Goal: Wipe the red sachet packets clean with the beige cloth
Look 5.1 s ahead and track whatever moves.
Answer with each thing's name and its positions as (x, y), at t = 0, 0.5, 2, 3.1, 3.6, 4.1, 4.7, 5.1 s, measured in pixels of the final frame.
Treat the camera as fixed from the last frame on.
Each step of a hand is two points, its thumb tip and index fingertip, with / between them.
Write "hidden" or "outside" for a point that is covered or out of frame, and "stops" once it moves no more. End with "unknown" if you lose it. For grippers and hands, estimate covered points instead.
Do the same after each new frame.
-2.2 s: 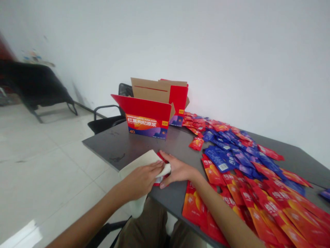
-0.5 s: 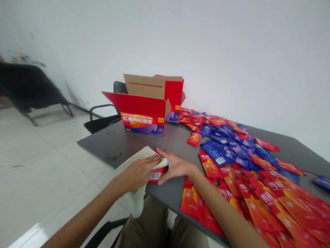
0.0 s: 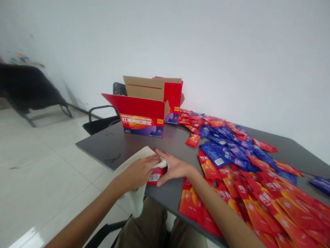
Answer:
red sachet: (156, 173) (156, 173) (155, 171) (154, 172) (157, 166) (159, 162) (155, 170) (155, 171)

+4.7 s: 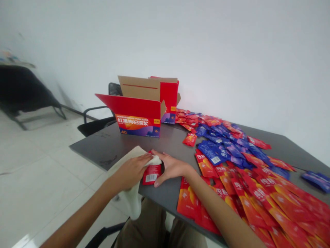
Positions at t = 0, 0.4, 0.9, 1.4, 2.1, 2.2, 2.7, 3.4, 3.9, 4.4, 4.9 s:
beige cloth: (129, 169) (129, 171) (133, 174) (131, 170) (133, 170) (129, 170) (132, 172) (129, 171) (117, 169) (110, 165) (109, 165)
red sachet: (152, 172) (152, 173) (155, 163) (152, 172) (155, 168) (152, 171) (154, 165) (152, 174) (152, 169) (153, 160) (164, 159)
left hand: (145, 172)/(156, 162) (146, 171)/(155, 161) (148, 180)/(160, 169) (147, 176)/(158, 165) (147, 178)/(158, 167) (144, 171)/(155, 162) (146, 179)/(159, 167) (145, 176)/(156, 165) (131, 156)/(134, 151) (128, 158)/(132, 155) (128, 159)/(131, 154)
right hand: (157, 190)/(151, 152) (156, 189)/(151, 152) (156, 190)/(152, 151) (156, 189)/(152, 151) (156, 189)/(152, 151) (156, 188)/(151, 152) (156, 189)/(152, 152) (156, 189)/(152, 152) (152, 180)/(153, 150) (147, 174)/(152, 156) (171, 170)/(168, 163)

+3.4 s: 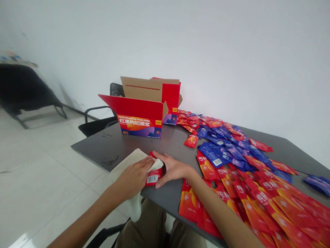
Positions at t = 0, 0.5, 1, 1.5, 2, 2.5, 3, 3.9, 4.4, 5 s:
beige cloth: (131, 171) (118, 168) (112, 164) (111, 164) (114, 162) (115, 162) (114, 161) (114, 159) (115, 158) (117, 157)
red sachet: (154, 174) (153, 168) (155, 159) (165, 159) (222, 156) (313, 193) (300, 196) hidden hidden hidden
left hand: (147, 176)/(157, 165) (132, 155)/(136, 151) (130, 158)/(133, 154) (130, 159)/(133, 154) (130, 158)/(132, 153) (130, 158)/(131, 152) (130, 158)/(131, 151) (129, 163)/(133, 152) unknown
right hand: (158, 189)/(154, 151) (154, 180)/(155, 149) (148, 173)/(153, 156) (173, 170)/(170, 163) (214, 151)/(213, 149) (293, 180)/(291, 180) (291, 180)/(287, 173) (214, 121)/(219, 118) unknown

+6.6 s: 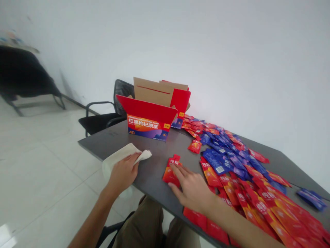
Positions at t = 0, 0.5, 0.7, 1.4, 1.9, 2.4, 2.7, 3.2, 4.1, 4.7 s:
beige cloth: (120, 161) (141, 183) (143, 177) (149, 175) (146, 174) (148, 174) (147, 174) (148, 172) stops
left hand: (138, 161)/(141, 153) (164, 159)/(169, 153) (173, 172)/(180, 167) (172, 177)/(182, 172) (170, 180)/(182, 174) (169, 181)/(182, 175) (170, 174)/(180, 169) (170, 181)/(181, 174) (170, 181)/(182, 175) (169, 169)/(178, 164)
right hand: (172, 182)/(170, 163) (172, 184)/(173, 160) (173, 182)/(173, 162) (172, 188)/(174, 157) stops

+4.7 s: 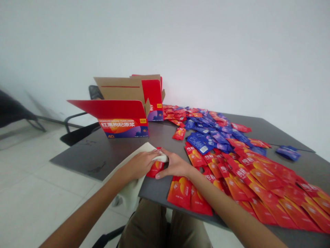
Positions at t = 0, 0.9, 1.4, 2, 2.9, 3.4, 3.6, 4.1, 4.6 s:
red sachet: (156, 165) (156, 166) (156, 167) (158, 166) (157, 166) (156, 166) (160, 156) (159, 157) (156, 166)
left hand: (152, 163)/(162, 155) (151, 164)/(162, 156) (150, 167)/(162, 158) (152, 170)/(164, 162) (152, 167)/(164, 160) (152, 164)/(163, 156) (154, 173)/(165, 164) (153, 171)/(164, 162) (151, 165)/(162, 157)

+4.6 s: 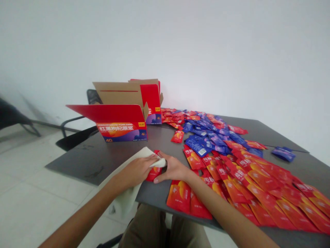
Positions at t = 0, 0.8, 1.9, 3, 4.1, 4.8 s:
red sachet: (155, 170) (156, 169) (158, 158) (154, 170) (153, 170) (155, 169)
left hand: (149, 169)/(161, 161) (151, 173)/(163, 164) (151, 176)/(164, 167) (150, 170)/(161, 162) (149, 166)/(159, 159) (150, 173)/(162, 164)

